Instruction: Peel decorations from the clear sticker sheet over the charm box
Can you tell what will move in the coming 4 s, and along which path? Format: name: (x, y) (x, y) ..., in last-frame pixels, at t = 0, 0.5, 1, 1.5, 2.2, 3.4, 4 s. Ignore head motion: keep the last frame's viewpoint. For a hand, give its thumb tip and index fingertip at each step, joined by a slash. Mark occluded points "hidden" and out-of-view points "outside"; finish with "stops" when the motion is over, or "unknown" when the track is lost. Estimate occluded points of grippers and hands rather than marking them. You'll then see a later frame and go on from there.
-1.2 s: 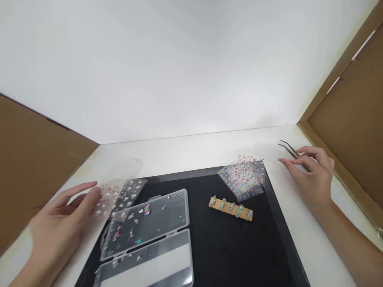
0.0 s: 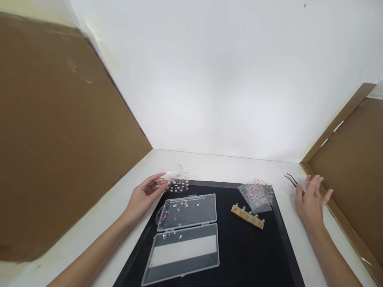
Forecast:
clear sticker sheet with pink and white decorations: (177, 183) (175, 184) (167, 185) (168, 179) (198, 228) stops
left hand: (169, 181)/(165, 174) (168, 187)/(165, 189) (159, 176)/(160, 180) (163, 178)/(172, 172) (193, 228)/(211, 208) (187, 234)/(202, 222) (189, 230)/(202, 221)
right hand: (298, 186)/(317, 175) (289, 185)/(300, 176) (286, 185)/(297, 177) (280, 184)/(292, 175) (217, 222)/(223, 204) (208, 229)/(210, 214) (211, 227)/(208, 214)

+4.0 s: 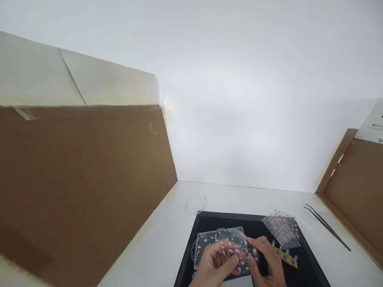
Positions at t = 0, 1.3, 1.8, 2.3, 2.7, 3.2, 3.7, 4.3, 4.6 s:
left hand: (237, 255)/(239, 251) (238, 253)/(241, 247) (239, 257)/(243, 257) (237, 257)/(244, 261) (233, 255)/(242, 259) stops
right hand: (252, 256)/(246, 241) (248, 251)/(244, 241) (248, 252)/(242, 246) (246, 251)/(241, 252) (244, 251)/(239, 251) (249, 250)/(241, 252) (246, 251)/(238, 250) (245, 250)/(239, 251) (246, 250)/(242, 255)

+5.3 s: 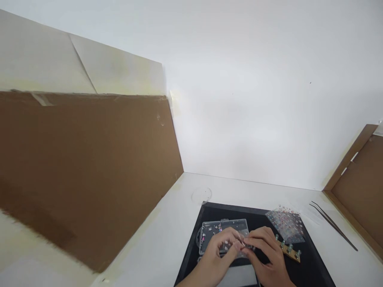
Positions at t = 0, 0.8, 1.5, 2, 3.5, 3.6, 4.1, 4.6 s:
left hand: (240, 240)/(239, 254) (237, 234)/(233, 212) (248, 266)/(242, 223) (241, 244)/(240, 229) (240, 245)/(239, 247) (239, 245)/(239, 247) (239, 245)/(241, 242) (238, 245)/(243, 233)
right hand: (246, 242)/(243, 244) (250, 243)/(247, 233) (249, 239)/(246, 223) (250, 241)/(248, 221) (250, 243)/(245, 246) (250, 243)/(245, 247) (251, 243)/(245, 247) (251, 241)/(244, 243)

